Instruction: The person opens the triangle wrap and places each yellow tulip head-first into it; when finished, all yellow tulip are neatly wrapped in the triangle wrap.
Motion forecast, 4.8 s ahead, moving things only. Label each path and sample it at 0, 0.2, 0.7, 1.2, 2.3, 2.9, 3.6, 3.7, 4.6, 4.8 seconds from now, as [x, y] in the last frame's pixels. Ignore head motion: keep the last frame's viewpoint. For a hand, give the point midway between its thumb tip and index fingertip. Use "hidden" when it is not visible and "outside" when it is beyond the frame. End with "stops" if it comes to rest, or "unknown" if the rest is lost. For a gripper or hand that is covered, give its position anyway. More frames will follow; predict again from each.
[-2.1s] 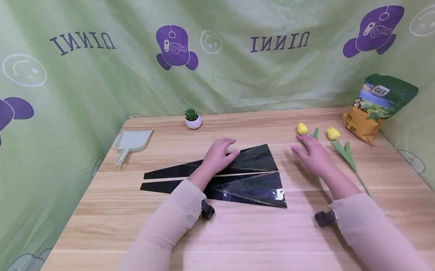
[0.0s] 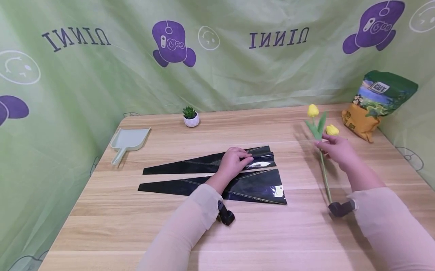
yellow tulip with green stem: [318, 139] [323, 134] [338, 128] [350, 130] [347, 130] [346, 128] [347, 128] [348, 128] [340, 135] [330, 139]
right hand: [320, 138] [318, 136] [334, 127] [349, 126] [348, 126] [348, 125] [349, 125] [349, 125] [339, 131] [329, 135]

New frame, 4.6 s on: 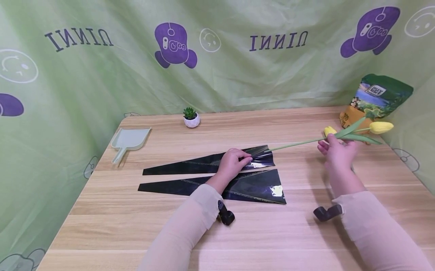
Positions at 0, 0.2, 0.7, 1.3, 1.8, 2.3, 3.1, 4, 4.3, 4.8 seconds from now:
yellow tulip with green stem: [338, 136] [328, 140] [307, 143] [291, 145] [285, 145] [283, 145] [283, 148] [270, 151] stops
right hand: [337, 133] [328, 137] [306, 142] [290, 144] [283, 146] [288, 144] [301, 141] [284, 147] [285, 146] [290, 147]

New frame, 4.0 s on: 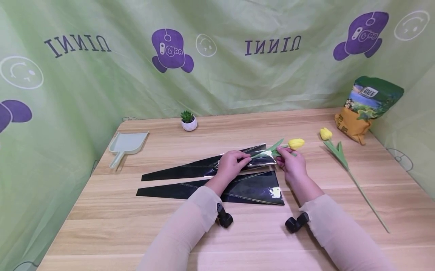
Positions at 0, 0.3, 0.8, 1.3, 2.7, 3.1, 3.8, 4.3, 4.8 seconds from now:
yellow tulip with green stem: [266, 153] [264, 153] [265, 154] [265, 155] [252, 158] [252, 159] [254, 158] [253, 158] [226, 163]
right hand: [280, 149] [282, 147] [286, 148] [294, 147] [275, 155] [271, 158] [262, 158] [264, 157] [279, 155]

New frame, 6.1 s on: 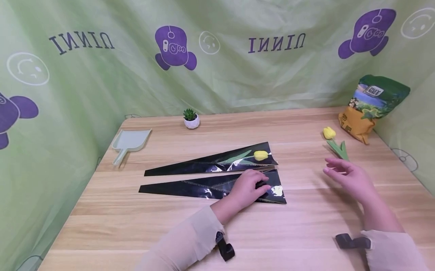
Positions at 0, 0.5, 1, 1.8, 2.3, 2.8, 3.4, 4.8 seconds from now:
yellow tulip with green stem: [345, 156] [345, 156] [347, 165] [347, 163] [346, 154] [340, 144] [347, 143] [297, 163]
right hand: [328, 165] [351, 165] [358, 172] [356, 169] [348, 157] [342, 149] [340, 146] [292, 166]

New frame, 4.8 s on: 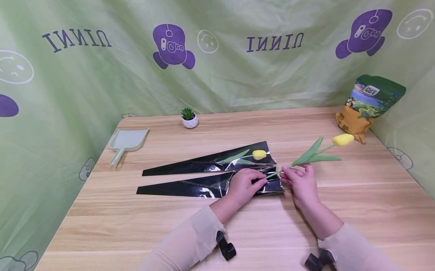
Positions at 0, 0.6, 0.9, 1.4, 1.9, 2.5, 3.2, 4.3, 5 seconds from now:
yellow tulip with green stem: [299, 162] [299, 163] [305, 164] [294, 167] [278, 172] [273, 174] [273, 175] [267, 178] [267, 178]
right hand: [291, 165] [312, 155] [326, 155] [314, 161] [298, 167] [291, 169] [305, 168] [297, 174] [277, 177]

